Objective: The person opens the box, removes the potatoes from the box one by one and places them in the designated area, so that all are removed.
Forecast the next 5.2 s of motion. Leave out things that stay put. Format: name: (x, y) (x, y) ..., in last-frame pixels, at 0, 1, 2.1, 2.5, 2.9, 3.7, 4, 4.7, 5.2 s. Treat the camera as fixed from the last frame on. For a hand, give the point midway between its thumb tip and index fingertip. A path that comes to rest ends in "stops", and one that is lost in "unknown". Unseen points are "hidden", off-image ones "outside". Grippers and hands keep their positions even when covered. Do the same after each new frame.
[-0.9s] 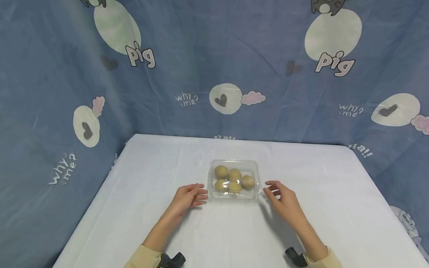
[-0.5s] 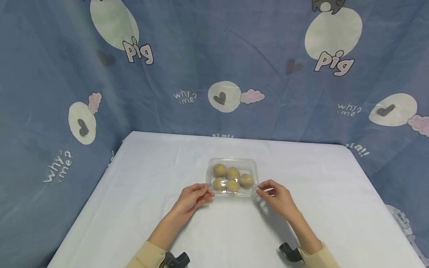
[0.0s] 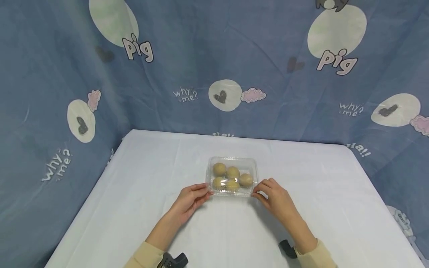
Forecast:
right hand: (247, 194) (247, 192) (255, 174) (251, 180) (249, 182) (236, 178) (236, 176) (235, 183) (236, 182)

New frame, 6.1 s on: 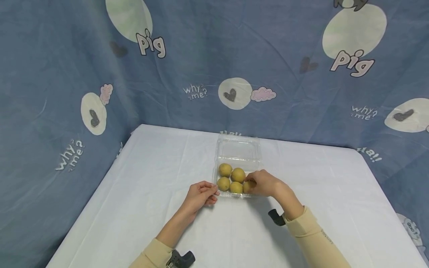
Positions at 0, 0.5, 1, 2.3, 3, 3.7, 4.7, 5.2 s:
round yellow potato: (249, 186) (248, 186) (249, 184) (256, 178) (256, 176) (262, 176) (265, 176) (267, 176)
right hand: (239, 186) (239, 185) (239, 182) (249, 173) (250, 172) (255, 170) (258, 170) (261, 170)

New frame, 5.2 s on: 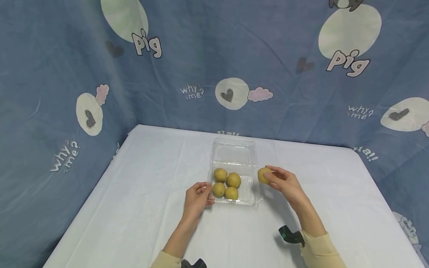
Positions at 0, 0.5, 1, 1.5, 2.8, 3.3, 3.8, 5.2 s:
round yellow potato: (265, 176) (271, 176) (278, 178) (284, 182) (289, 185) stops
right hand: (258, 170) (265, 171) (272, 174) (277, 177) (282, 179) (286, 178) (290, 181) (279, 190)

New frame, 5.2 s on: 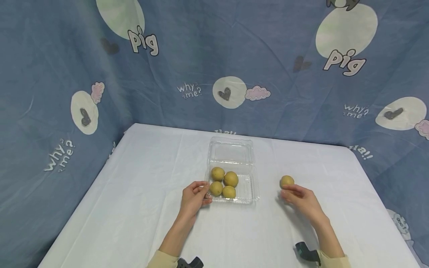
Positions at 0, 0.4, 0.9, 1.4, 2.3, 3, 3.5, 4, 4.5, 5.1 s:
right hand: (276, 188) (271, 186) (265, 183) (259, 184) (243, 180) (235, 181) (230, 183) (226, 186) (224, 188) (221, 190)

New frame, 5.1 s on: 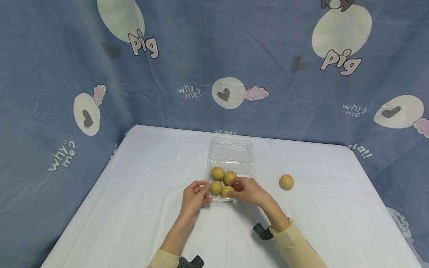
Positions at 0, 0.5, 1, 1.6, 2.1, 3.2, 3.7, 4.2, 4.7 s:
round yellow potato: (227, 192) (228, 192) (228, 191) (230, 189) (229, 187) (233, 182) (237, 181) (241, 182) (244, 182)
right hand: (221, 189) (220, 188) (219, 188) (220, 187) (221, 184) (227, 179) (230, 179) (234, 179) (237, 179)

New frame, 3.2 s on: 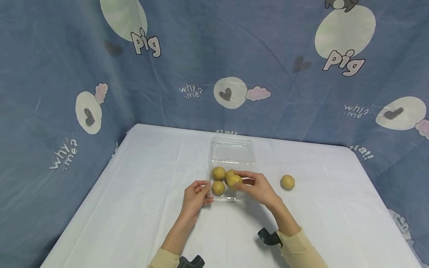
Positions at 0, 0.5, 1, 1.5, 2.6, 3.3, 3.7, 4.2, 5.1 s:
round yellow potato: (235, 182) (238, 181) (242, 182) (246, 182) (255, 182) (260, 185) (263, 187) (265, 189) (272, 194)
right hand: (228, 179) (232, 179) (235, 179) (239, 179) (248, 179) (253, 181) (256, 184) (259, 185) (265, 190)

